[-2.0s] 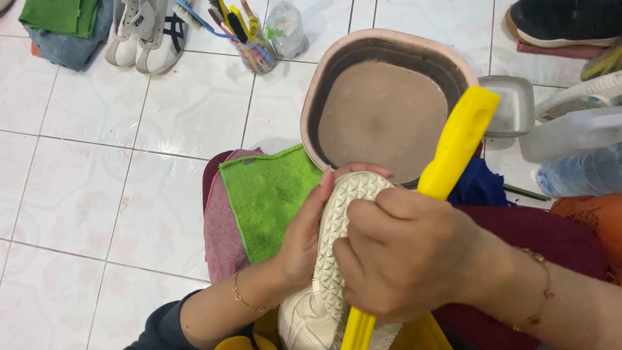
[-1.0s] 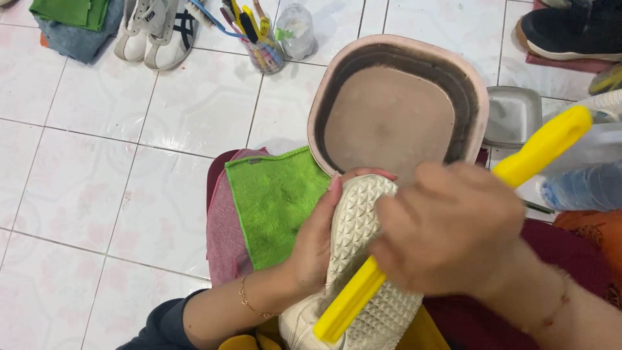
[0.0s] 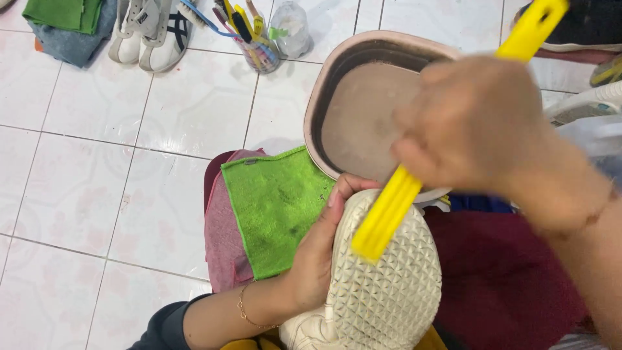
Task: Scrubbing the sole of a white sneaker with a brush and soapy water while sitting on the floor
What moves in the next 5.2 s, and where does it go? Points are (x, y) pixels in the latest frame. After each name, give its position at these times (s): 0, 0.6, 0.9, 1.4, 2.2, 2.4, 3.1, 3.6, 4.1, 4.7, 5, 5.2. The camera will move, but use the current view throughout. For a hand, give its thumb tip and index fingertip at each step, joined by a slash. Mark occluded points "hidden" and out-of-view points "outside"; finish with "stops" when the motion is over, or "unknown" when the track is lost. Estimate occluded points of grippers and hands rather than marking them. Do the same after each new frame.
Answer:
white sneaker: (377, 284) (369, 278) (373, 281) (362, 281) (363, 285) (372, 287) (362, 264) (369, 254) (372, 251) (373, 245) (366, 246) (376, 255)
yellow scrub brush: (455, 126) (467, 188) (456, 198) (489, 213) (456, 234) (481, 198) (459, 203) (506, 156) (473, 168) (466, 180) (479, 241) (519, 180)
left hand: (338, 197)/(377, 196) (327, 195)/(365, 192) (329, 194)/(369, 193) (313, 191)/(353, 186) (313, 198)/(353, 192) (325, 202)/(360, 196) (335, 206)/(356, 184) (332, 196)/(355, 174) (332, 198)/(359, 179) (331, 192)/(357, 176) (328, 191)/(349, 174) (336, 204)/(361, 184)
right hand: (396, 138)/(431, 145) (426, 167)/(447, 187) (424, 170)/(445, 192) (449, 180)/(475, 203) (428, 195)/(448, 222) (436, 177)/(457, 201) (447, 164)/(464, 178) (473, 145)/(482, 167) (453, 151)/(469, 170) (452, 161)/(466, 179) (457, 211)/(472, 227) (464, 192)/(486, 200)

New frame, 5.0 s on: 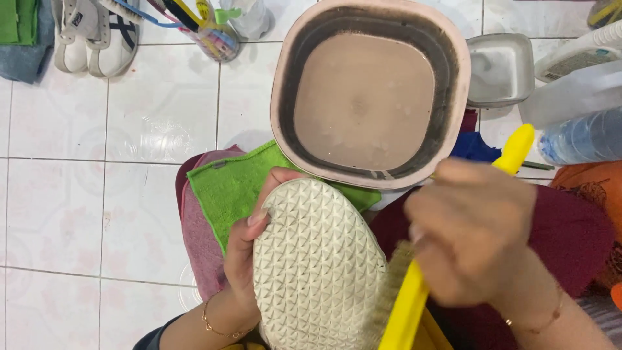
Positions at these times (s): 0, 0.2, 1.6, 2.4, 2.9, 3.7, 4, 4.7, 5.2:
white sneaker: (319, 272) (332, 281) (345, 279) (335, 277) (228, 230) (261, 200) (257, 197) (262, 191) (251, 195)
yellow scrub brush: (449, 248) (494, 169) (471, 192) (525, 106) (408, 163) (301, 170) (291, 157) (316, 126) (387, 128)
left hand: (266, 219)/(299, 186) (277, 231)/(314, 194) (304, 212)/(336, 190) (281, 216)/(318, 192) (178, 273)/(153, 203) (175, 198)/(201, 170) (172, 195)/(194, 167) (181, 194)/(201, 172) (163, 192)/(178, 167)
right hand: (424, 216)/(442, 230) (434, 187)/(460, 193) (404, 215)/(438, 208) (472, 105)/(501, 109) (391, 142)/(411, 169) (295, 133)/(312, 148) (283, 124)/(300, 139) (302, 114)/(315, 131) (373, 116)/(383, 127)

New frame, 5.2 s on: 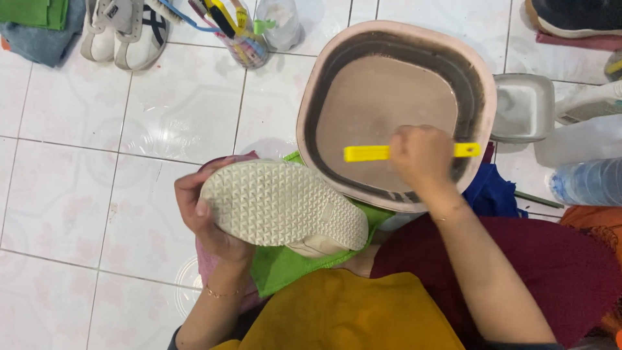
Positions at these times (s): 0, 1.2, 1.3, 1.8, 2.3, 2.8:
white sneaker: (286, 208) (320, 256) (325, 262) (342, 267) (313, 232) (279, 174)
yellow scrub brush: (412, 152) (533, 200) (542, 196) (547, 193) (551, 194) (530, 178)
left hand: (203, 197)/(216, 171) (268, 137)/(309, 128) (286, 145)/(324, 140) (318, 157)/(353, 154) (247, 176)/(279, 130) (183, 149)/(193, 113)
right hand: (401, 139)/(408, 150) (508, 189)/(531, 205) (514, 193)/(537, 195) (532, 199)/(543, 188) (533, 193)/(542, 181) (486, 183)/(516, 173)

